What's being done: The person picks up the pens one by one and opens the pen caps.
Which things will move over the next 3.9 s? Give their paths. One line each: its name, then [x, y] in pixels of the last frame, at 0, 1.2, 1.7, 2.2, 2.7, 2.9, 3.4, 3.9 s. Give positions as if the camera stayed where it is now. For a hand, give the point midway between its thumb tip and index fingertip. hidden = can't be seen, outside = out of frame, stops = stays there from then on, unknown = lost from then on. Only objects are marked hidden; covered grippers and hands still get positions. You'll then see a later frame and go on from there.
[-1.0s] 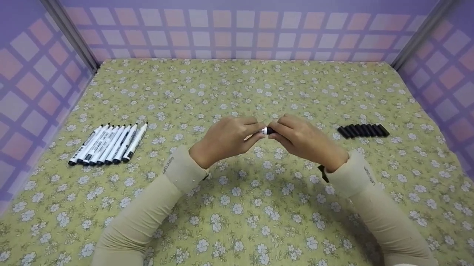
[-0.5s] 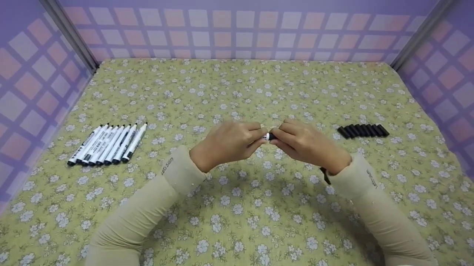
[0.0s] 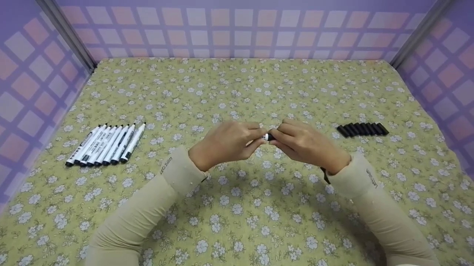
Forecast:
white marker pen: [243, 138] [241, 128] [245, 127] [241, 122] [226, 121] [218, 117] [187, 115] [162, 123]
black pen cap: [273, 137] [289, 129] stops
left hand: [263, 136] [250, 128] [256, 127] [250, 121] [236, 115] [227, 111] [195, 106] [168, 111]
right hand: [268, 138] [285, 127] stops

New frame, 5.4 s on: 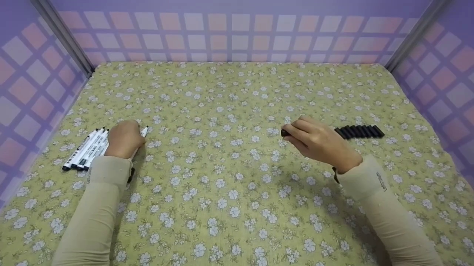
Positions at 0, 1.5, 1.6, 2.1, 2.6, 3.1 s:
black pen cap: [286, 132] [304, 124] [306, 122] [323, 118] [332, 123] [332, 131]
left hand: [135, 136] [136, 137] [137, 137] [155, 128] [187, 130] [209, 138]
right hand: [280, 133] [298, 124] [301, 123] [318, 118] [327, 124] [327, 130]

